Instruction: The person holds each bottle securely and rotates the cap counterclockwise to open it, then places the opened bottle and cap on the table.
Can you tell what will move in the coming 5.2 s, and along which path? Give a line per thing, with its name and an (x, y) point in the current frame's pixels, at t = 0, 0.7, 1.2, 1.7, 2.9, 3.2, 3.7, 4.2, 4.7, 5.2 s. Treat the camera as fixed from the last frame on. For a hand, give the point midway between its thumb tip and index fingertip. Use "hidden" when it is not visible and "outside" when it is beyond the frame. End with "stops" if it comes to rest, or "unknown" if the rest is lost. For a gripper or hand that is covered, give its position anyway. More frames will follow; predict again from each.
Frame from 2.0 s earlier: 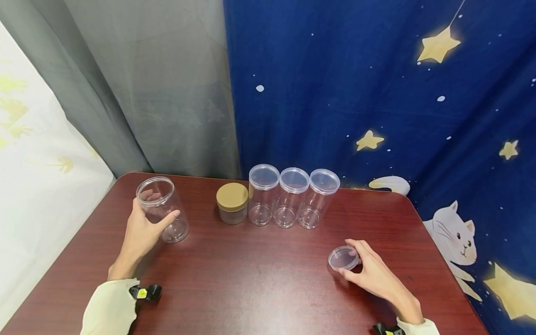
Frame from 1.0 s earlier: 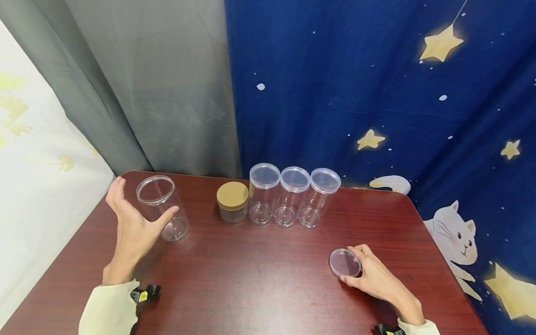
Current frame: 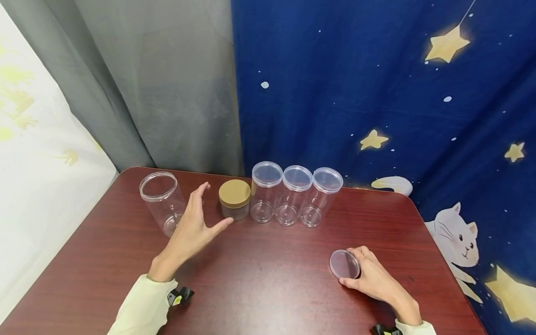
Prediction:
gold screw lid: (234, 193) (234, 193) (234, 192) (231, 195) (247, 210) (253, 213) (264, 216) (275, 220) stops
short clear jar: (235, 210) (235, 210) (236, 208) (233, 211) (245, 229) (249, 230) (258, 232) (267, 234) stops
left hand: (213, 202) (224, 203) (225, 199) (225, 202) (241, 217) (245, 220) (254, 223) (264, 226) (267, 227) (269, 227)
right hand: (338, 268) (338, 269) (338, 268) (338, 268) (337, 266) (338, 258) (332, 245) (317, 233) (296, 226) (281, 226)

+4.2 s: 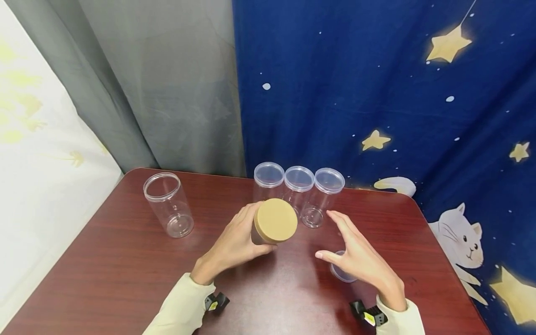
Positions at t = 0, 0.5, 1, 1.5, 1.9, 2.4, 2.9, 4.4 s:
left hand: (266, 226) (269, 227) (270, 227) (273, 228) (274, 226) (274, 225) (274, 226) (276, 231)
right hand: (318, 234) (298, 226) (282, 226) (275, 226) (276, 219) (276, 220) (276, 222) (275, 228)

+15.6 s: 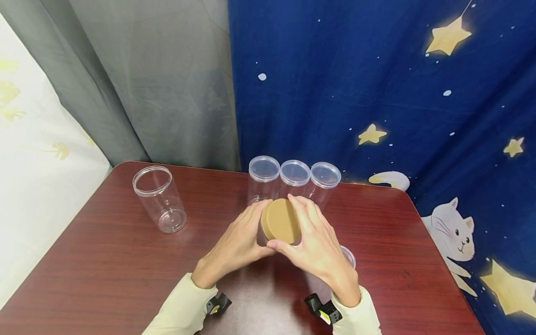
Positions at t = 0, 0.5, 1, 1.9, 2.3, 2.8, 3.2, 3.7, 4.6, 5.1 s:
gold screw lid: (281, 221) (282, 223) (282, 225) (285, 222) (289, 223) (291, 222) (293, 224) (296, 226) (297, 235) (300, 239)
short clear jar: (268, 232) (269, 232) (268, 232) (265, 221) (260, 210) (240, 197) (227, 192) (219, 188) (211, 189) (212, 191)
left hand: (271, 224) (271, 225) (271, 227) (264, 220) (255, 210) (234, 194) (223, 190) (215, 188) (206, 189) (207, 191)
right hand: (273, 220) (272, 221) (272, 224) (277, 220) (280, 221) (283, 222) (285, 220) (289, 223) (291, 233) (297, 236)

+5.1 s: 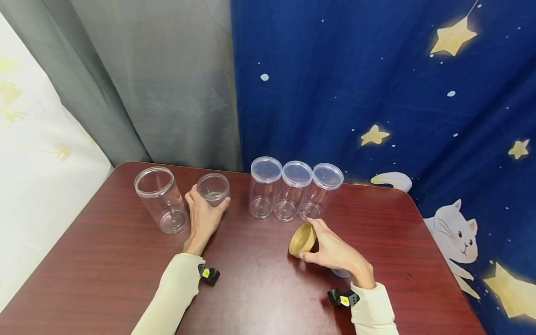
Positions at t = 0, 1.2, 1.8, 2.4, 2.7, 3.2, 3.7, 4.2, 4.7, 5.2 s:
tall clear jar with clear lid: (264, 188) (264, 188) (264, 188) (264, 188) (264, 188) (268, 187) (265, 189) (264, 196) (267, 202) (274, 215)
left hand: (208, 192) (209, 191) (218, 186) (242, 189) (252, 192) (257, 189) (255, 189) (254, 198) (256, 204) (262, 216)
right hand: (299, 237) (298, 248) stops

